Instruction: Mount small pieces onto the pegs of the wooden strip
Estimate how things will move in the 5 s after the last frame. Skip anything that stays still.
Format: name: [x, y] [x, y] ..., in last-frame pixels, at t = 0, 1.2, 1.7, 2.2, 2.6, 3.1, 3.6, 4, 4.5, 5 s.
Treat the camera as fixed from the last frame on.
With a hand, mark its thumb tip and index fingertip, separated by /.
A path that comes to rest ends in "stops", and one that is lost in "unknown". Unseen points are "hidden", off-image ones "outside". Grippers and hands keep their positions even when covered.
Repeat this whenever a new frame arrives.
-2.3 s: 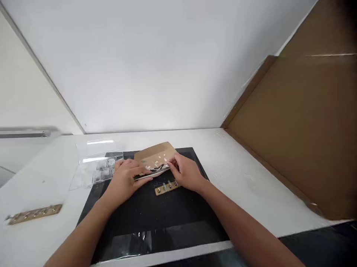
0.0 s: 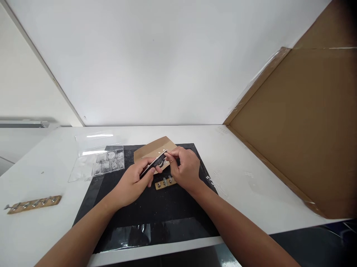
clear artificial nail tip: [165, 154] [165, 149] [161, 153] [157, 157] [161, 151] [161, 151] [157, 154] [154, 160] stops
left hand: [157, 168]/[161, 168] [154, 164]/[159, 166] stops
right hand: [168, 153]/[169, 157] [166, 151]/[167, 157] [162, 153]/[165, 160] [159, 154]/[163, 160] [161, 152]/[164, 159] [161, 152]/[164, 160] stops

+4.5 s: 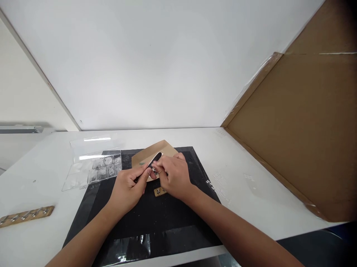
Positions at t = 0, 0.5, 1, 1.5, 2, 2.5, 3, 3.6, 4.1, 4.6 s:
black nail file: [151, 164] [150, 163] [150, 163] [147, 154] [150, 159] [156, 163] [152, 165] [152, 166] [146, 167] [146, 167]
clear artificial nail tip: [152, 165] [154, 163] [156, 159] [180, 151] [186, 159] [189, 163] [191, 161] stops
left hand: [152, 169]/[155, 176] [151, 169]/[155, 175] [152, 168]/[156, 174] [143, 162]/[149, 152] [147, 161]/[152, 152] [143, 169]/[162, 153] [158, 177]/[168, 169] [156, 179]/[166, 172] [139, 178]/[151, 177] [149, 187]/[152, 197]
right hand: [157, 159]/[163, 168] [158, 158]/[163, 167] [159, 157]/[162, 164] [180, 149]/[184, 152] [188, 158]/[190, 160] [190, 164]/[190, 162] [200, 147]/[197, 153] [199, 143]/[195, 149] [190, 148]/[192, 151] [199, 145]/[194, 147]

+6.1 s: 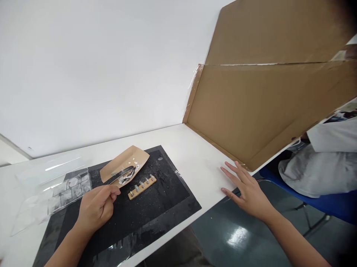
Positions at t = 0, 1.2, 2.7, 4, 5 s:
clear sheet of white adhesive tabs: hidden [227, 202] [135, 185] [136, 190] [142, 192]
left hand: [106, 192]/[118, 194] [105, 194]/[116, 195] [121, 185]/[122, 188] [127, 190]/[129, 185] [122, 183]/[126, 184]
right hand: [223, 186]/[221, 167] [236, 208]/[228, 204] [136, 183]/[131, 179] [137, 183]/[143, 187] [144, 177]/[149, 182]

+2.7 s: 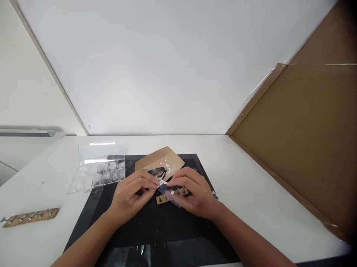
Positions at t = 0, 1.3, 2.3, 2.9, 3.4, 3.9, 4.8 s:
clear sheet of white adhesive tabs: [171, 193] [170, 198] [175, 203] [201, 177] [198, 177] stops
small white adhesive tab: hidden [163, 189] [159, 185] [161, 193] [164, 191] [166, 196] [157, 199]
left hand: [155, 187]/[157, 190] [160, 195]/[165, 190] [157, 185]/[159, 186] [159, 194]/[162, 194] [162, 193]/[164, 193] [165, 198]/[166, 198] [158, 200]/[154, 203]
right hand: [171, 190]/[169, 186] [172, 191]/[179, 199] [180, 187]/[185, 195] [208, 174]/[202, 175] [191, 173]/[189, 171] [171, 197]/[168, 194] [167, 195]/[167, 196]

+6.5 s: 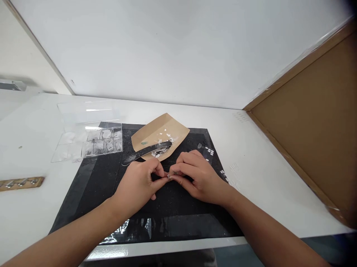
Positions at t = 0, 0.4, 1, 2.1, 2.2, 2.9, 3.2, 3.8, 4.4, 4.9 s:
left hand: [169, 178]/[161, 180] [169, 177]/[160, 180] [168, 178]/[161, 181] [169, 178]/[161, 181] [170, 178]/[161, 181] [167, 177]/[161, 180] [168, 176]/[160, 180] [165, 178]/[161, 179] [159, 178]/[160, 179] [157, 179]/[160, 179]

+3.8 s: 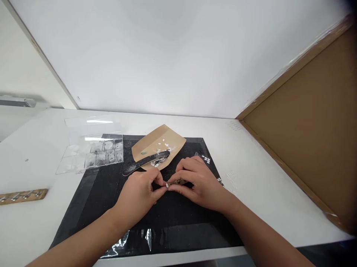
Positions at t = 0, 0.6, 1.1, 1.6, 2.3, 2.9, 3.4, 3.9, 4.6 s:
wooden strip with metal pegs: [178, 182] hidden hidden [177, 186] [174, 186] [180, 188] [181, 188] [179, 190] hidden
small white adhesive tab: [167, 185] hidden hidden hidden [164, 191] [164, 185] [166, 189] [167, 191] [174, 190]
left hand: [164, 187]/[160, 188] [158, 187]/[159, 189] [156, 189]/[159, 188] [160, 189]/[164, 188] [159, 191]/[162, 191] [167, 187]/[166, 185] [168, 188]/[165, 191] [167, 189]/[166, 192] [169, 192]/[174, 186]
right hand: [170, 187]/[171, 183] [170, 186]/[173, 188] [169, 187]/[173, 189] [165, 191]/[173, 188] [167, 190]/[168, 187] [168, 193]/[161, 178] [169, 193]/[161, 180] [169, 196]/[160, 181] [176, 198]/[173, 194]

